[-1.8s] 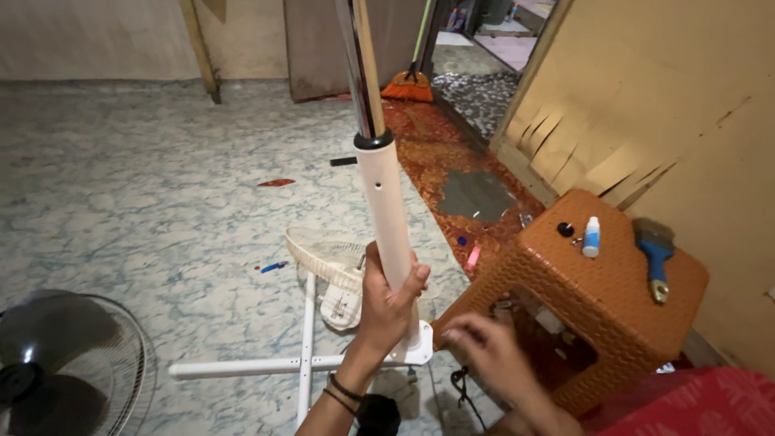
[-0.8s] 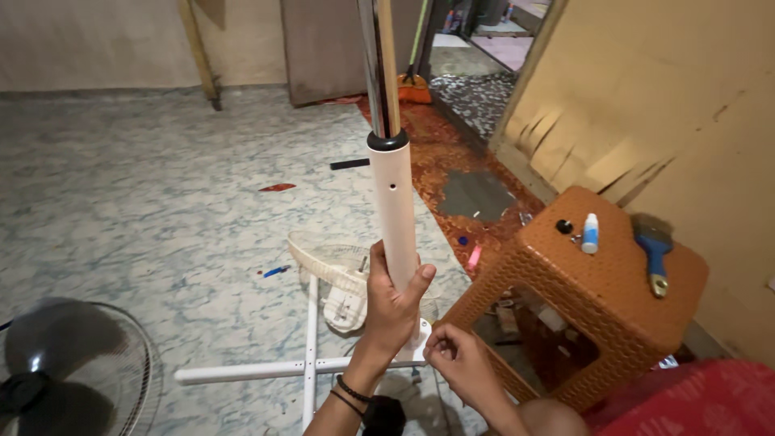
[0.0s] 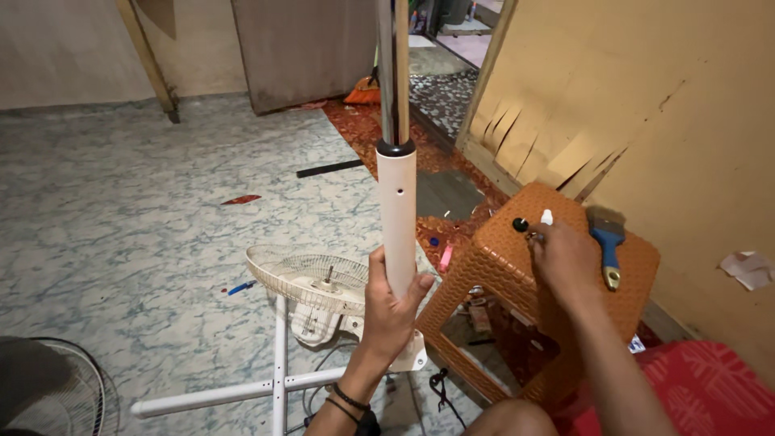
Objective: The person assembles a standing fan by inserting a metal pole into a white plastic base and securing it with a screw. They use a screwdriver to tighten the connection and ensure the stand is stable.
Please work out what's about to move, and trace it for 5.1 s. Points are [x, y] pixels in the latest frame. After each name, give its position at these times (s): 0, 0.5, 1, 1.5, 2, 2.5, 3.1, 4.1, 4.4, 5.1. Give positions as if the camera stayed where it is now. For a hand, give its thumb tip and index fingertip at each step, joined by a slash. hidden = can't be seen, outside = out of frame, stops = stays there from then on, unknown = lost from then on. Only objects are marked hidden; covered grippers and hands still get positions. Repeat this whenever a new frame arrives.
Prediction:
chrome and white fan pole: [395, 150] [392, 145] [385, 135] [357, 129] [324, 139] [236, 192] [188, 272] [258, 310] [258, 312] [272, 318]
small metal screw: [529, 237] [504, 244] [478, 251] [366, 372] [335, 382] [292, 389] hidden hidden hidden hidden
left hand: [431, 274]/[404, 250] [424, 271]/[399, 244] [398, 269]/[390, 240] [366, 274]/[358, 236] [338, 286]/[324, 248] [283, 321]/[254, 279] [253, 349]/[231, 322] [272, 367]/[257, 335] [257, 383]/[241, 354] [245, 417]/[242, 400]
right hand: [532, 238]/[532, 232] [532, 234]/[536, 233] [495, 258]/[493, 253] [387, 373]/[389, 363] [366, 375]/[366, 366] [335, 384]/[333, 372] [331, 394]/[329, 382] [238, 344]/[251, 312] [243, 344]/[258, 315] [266, 346]/[261, 322]

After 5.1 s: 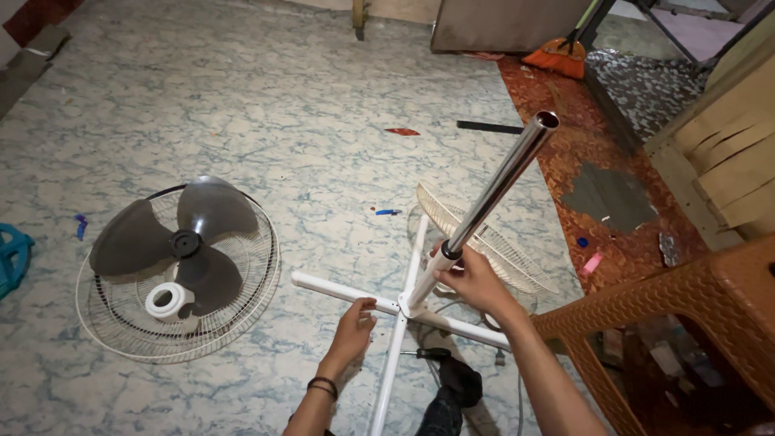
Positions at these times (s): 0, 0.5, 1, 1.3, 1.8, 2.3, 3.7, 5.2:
left hand: [374, 321]/[374, 306] [377, 322]/[377, 308] [378, 325]/[378, 311] [377, 325]/[379, 311] [380, 323]/[379, 309] [379, 326]/[379, 313] [392, 298]/[393, 288] [387, 292]/[388, 289]

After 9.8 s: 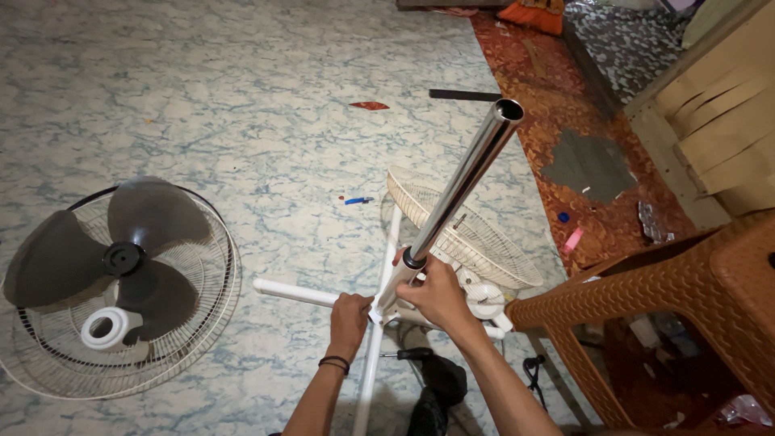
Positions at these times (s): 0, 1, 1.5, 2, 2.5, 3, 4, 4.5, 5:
left hand: [368, 307]/[372, 300] [365, 308]/[374, 299] [368, 305]/[370, 297] [366, 306]/[373, 300] [357, 305]/[361, 290] [366, 300]/[378, 278] [404, 297]/[400, 268] stops
right hand: [402, 285]/[400, 264] [401, 287]/[400, 263] [402, 286]/[401, 265] [402, 287]/[401, 265] [401, 286]/[400, 263] [393, 286]/[397, 255] [387, 328]/[390, 319] [384, 324]/[385, 321] [382, 322]/[383, 323]

